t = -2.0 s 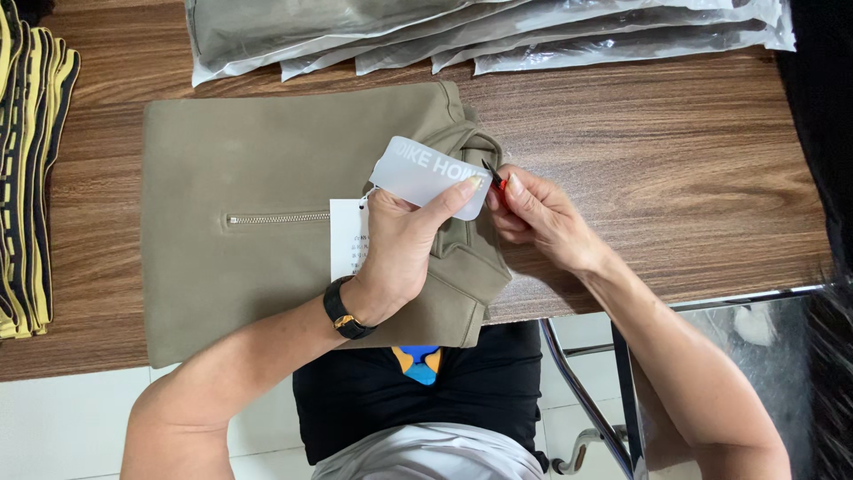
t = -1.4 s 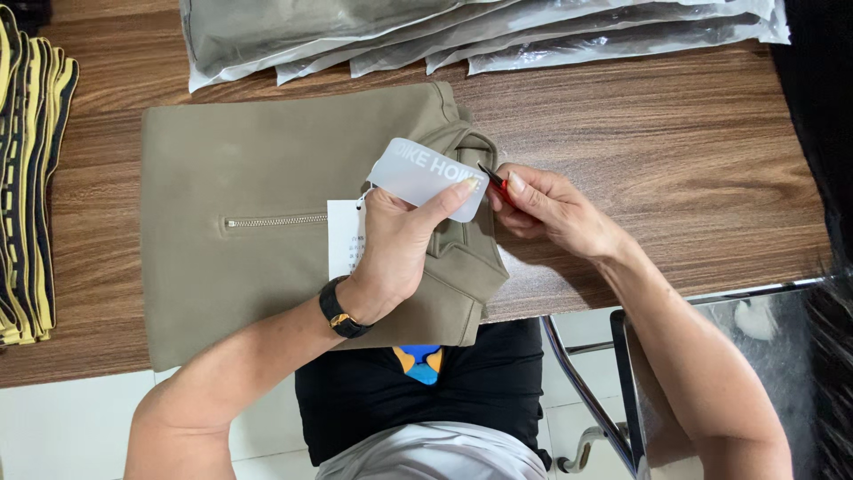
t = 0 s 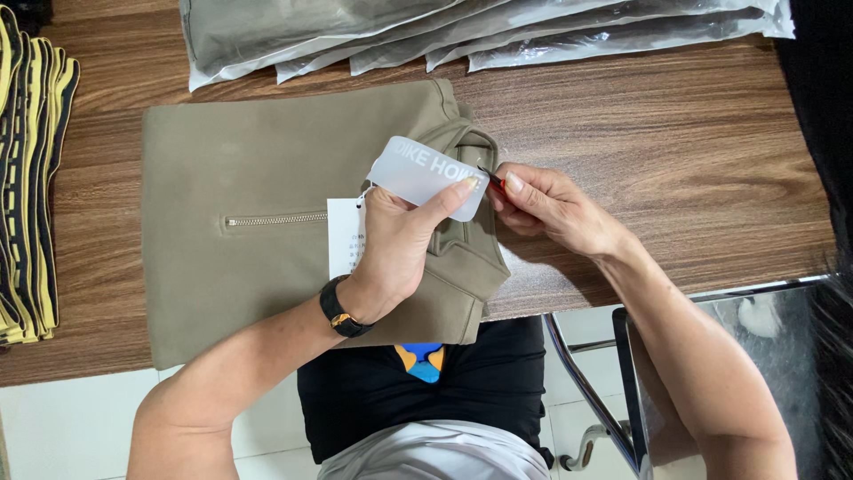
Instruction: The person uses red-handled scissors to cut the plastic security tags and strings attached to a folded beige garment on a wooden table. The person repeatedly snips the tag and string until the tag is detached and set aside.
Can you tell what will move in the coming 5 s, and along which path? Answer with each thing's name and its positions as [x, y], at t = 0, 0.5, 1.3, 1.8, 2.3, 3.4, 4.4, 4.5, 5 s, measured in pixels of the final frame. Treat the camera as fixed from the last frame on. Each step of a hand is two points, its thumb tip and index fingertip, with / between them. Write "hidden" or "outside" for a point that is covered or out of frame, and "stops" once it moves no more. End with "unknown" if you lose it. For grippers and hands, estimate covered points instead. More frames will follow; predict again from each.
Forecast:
red-handled scissors: [498, 183] [494, 200] [491, 185] [492, 182] [518, 167] [604, 132] [521, 174] [509, 188] [527, 168]
translucent plastic brand tag: [428, 176] [425, 166] [426, 164] [425, 166] [421, 162] [399, 142] [410, 144] [411, 144] [384, 129]
left hand: [461, 193]/[461, 178] [452, 177]/[456, 167] [450, 176]/[460, 167] [452, 178]/[459, 168] [431, 168]/[441, 154] [395, 145]/[412, 138] [401, 146]/[421, 140] [402, 146]/[422, 141] [385, 140]/[397, 118]
right hand: [511, 179]/[505, 214] [508, 173]/[479, 200] [505, 171]/[473, 174] [508, 169]/[472, 169] [539, 151]/[498, 174] [561, 137]/[567, 173] [484, 182]/[474, 205] [487, 183]/[469, 194] [500, 168]/[492, 190]

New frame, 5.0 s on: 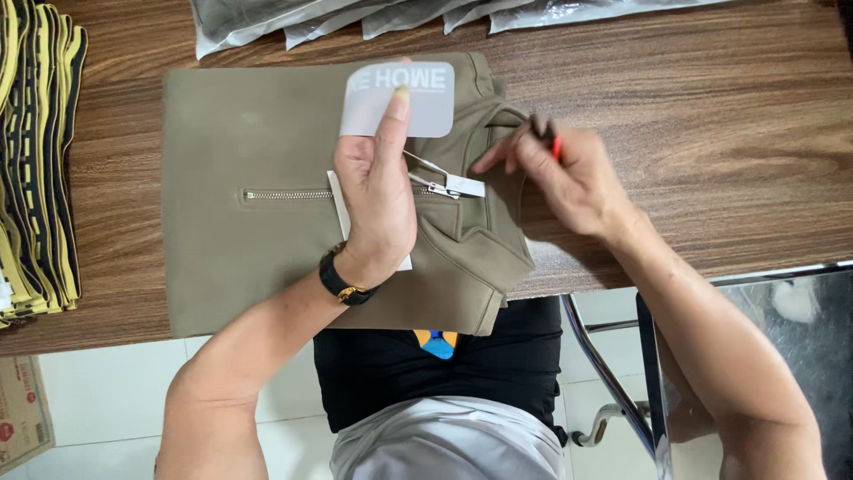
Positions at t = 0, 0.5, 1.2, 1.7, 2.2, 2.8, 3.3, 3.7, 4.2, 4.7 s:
red-handled scissors: [552, 143] [524, 161] [501, 154] [491, 162] [491, 161] [495, 159] stops
translucent plastic brand tag: [399, 100] [425, 113] [440, 123] stops
left hand: [400, 112]/[413, 88] [449, 125]/[460, 113] [463, 138]/[467, 122] stops
right hand: [522, 143]/[513, 167] [536, 141]/[500, 157] [511, 162]/[493, 177] [500, 170]/[489, 187] [501, 171]/[489, 188] [504, 167]/[488, 183] stops

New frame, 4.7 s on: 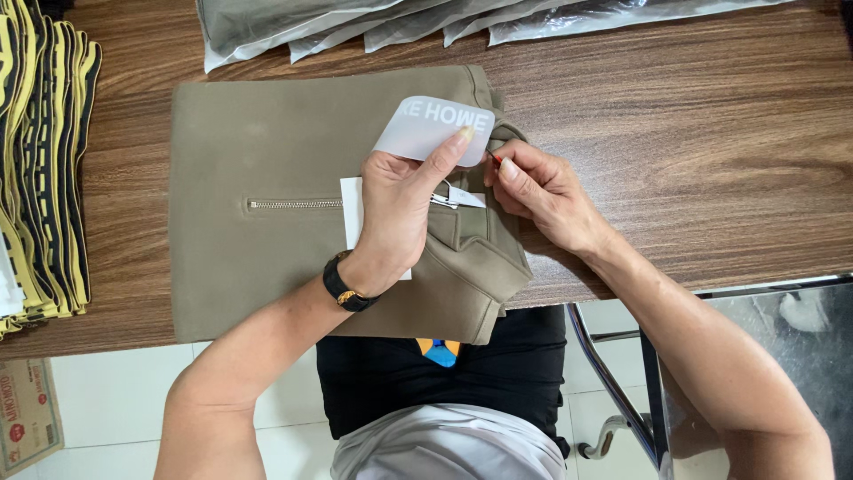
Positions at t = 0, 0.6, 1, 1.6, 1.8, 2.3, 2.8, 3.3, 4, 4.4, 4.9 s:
red-handled scissors: [496, 160] [495, 158] [499, 156] [497, 155] [497, 155] [499, 154] [502, 153] [501, 151] [507, 171] [493, 179] [491, 173]
right hand: [505, 166]/[490, 185] [505, 165]/[490, 183] [511, 162]/[494, 181] [507, 163]/[491, 181] [509, 161]/[493, 182] [512, 159]/[494, 181] [517, 156]/[495, 181] [514, 156]/[495, 179] [525, 152]/[488, 158] [508, 157]/[472, 167] [505, 158]/[474, 168]

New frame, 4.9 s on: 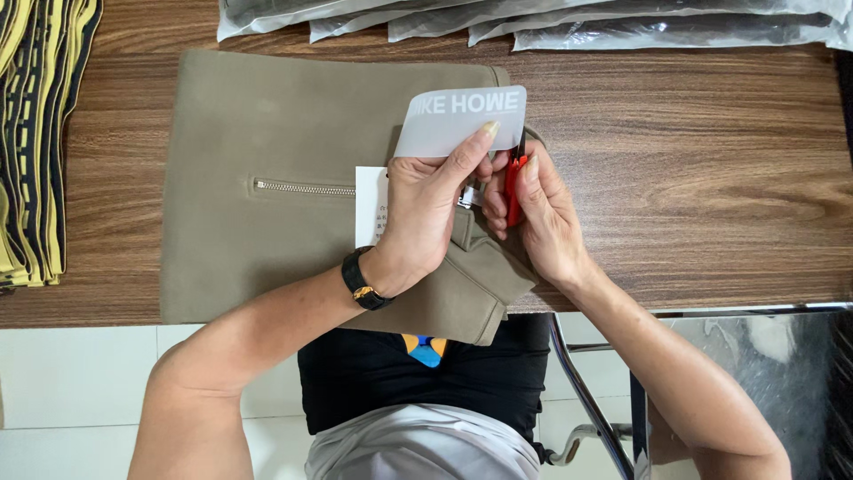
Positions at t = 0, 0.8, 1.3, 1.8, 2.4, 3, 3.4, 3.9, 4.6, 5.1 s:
red-handled scissors: [516, 176] [519, 177] [521, 177] [523, 176] [525, 174] [523, 180] [526, 174] [530, 171] [552, 166] [611, 155]
translucent plastic brand tag: [461, 121] [464, 125] [466, 131] [467, 136] [469, 140] [468, 140] [470, 146] [473, 151] [443, 104] [431, 104]
left hand: [480, 140]/[488, 142] [484, 146]/[495, 146] [488, 150]/[496, 146] [491, 155]/[501, 147] [492, 158]/[501, 159] [489, 158]/[501, 158] [496, 164]/[510, 161] [501, 169]/[514, 166] [448, 126]/[462, 126] [435, 119]/[452, 119]
right hand: [533, 162]/[498, 170] [538, 161]/[504, 176] [540, 161]/[503, 174] [543, 160]/[504, 171] [543, 161]/[502, 153] [541, 164]/[504, 167] [544, 161]/[507, 159] [547, 158]/[507, 159] [571, 149]/[531, 151] [558, 149]/[552, 171]

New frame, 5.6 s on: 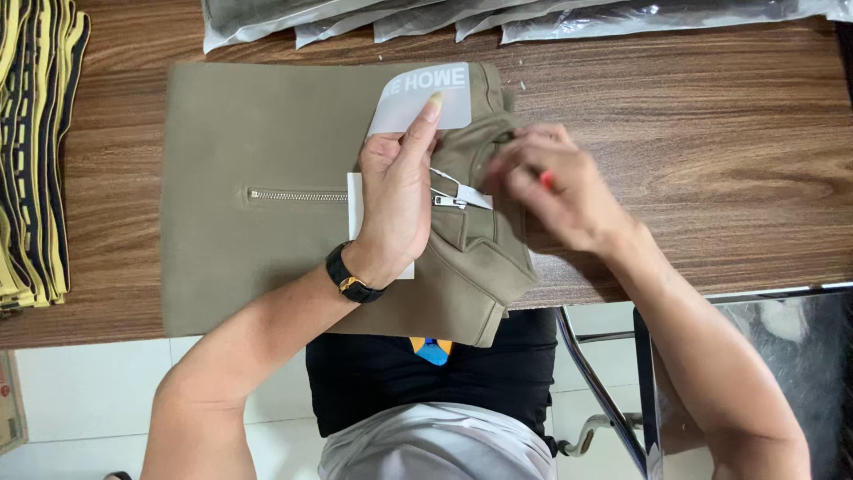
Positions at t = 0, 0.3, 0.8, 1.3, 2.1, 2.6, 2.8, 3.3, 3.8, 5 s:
red-handled scissors: [541, 176] [600, 105] [602, 44] [573, 125] [535, 82] [618, 262] [670, 263] [629, 277] [508, 159] [511, 163]
translucent plastic brand tag: [422, 99] [422, 101] [418, 103] [416, 101] [423, 104] [414, 100] [415, 98] [421, 100] [420, 98] [444, 100]
left hand: [429, 107]/[443, 128] [432, 112]/[437, 146] [429, 113]/[446, 113] [428, 111]/[447, 113] [433, 113]/[450, 107] [429, 107]/[445, 101] [430, 106]/[449, 101] [431, 105]/[452, 106] [436, 106]/[455, 112] [456, 127]/[468, 131]
right hand: [534, 158]/[535, 185] [578, 99]/[559, 108] [561, 41]/[544, 76] [558, 130]/[537, 109] [513, 89]/[496, 53] [588, 255]/[568, 241] [618, 254]/[607, 252] [581, 259]/[575, 263] [495, 165]/[488, 140] [533, 146]/[488, 166]

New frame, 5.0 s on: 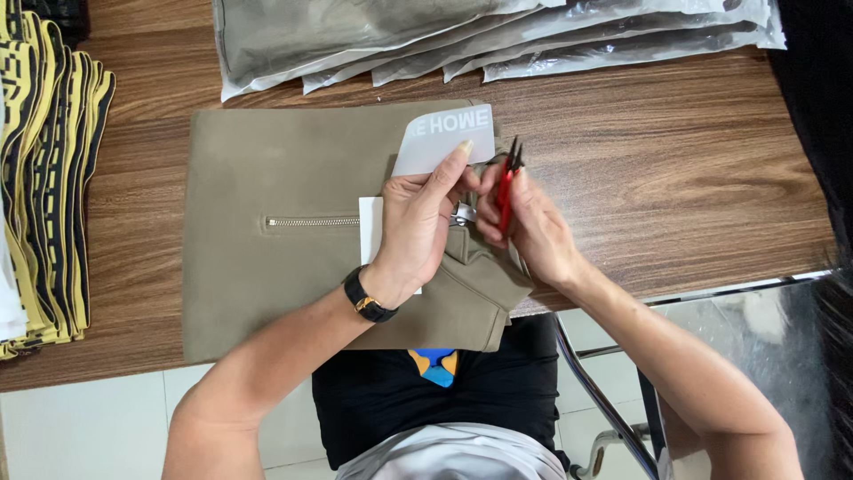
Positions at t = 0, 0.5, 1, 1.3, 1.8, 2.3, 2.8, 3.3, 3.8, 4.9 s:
translucent plastic brand tag: [445, 139] [450, 141] [451, 142] [448, 145] [448, 146] [448, 147] [449, 147] [449, 148] [450, 154] [452, 161]
left hand: [456, 161]/[467, 164] [461, 161]/[469, 177] [467, 163]/[474, 181] [471, 167]/[478, 178] [470, 169]/[477, 184] [469, 168]/[477, 185] [471, 170]/[478, 183] [470, 170]/[477, 183] [475, 176]/[481, 184] [476, 182]/[487, 185]
right hand: [525, 173]/[486, 193] [508, 182]/[478, 203] stops

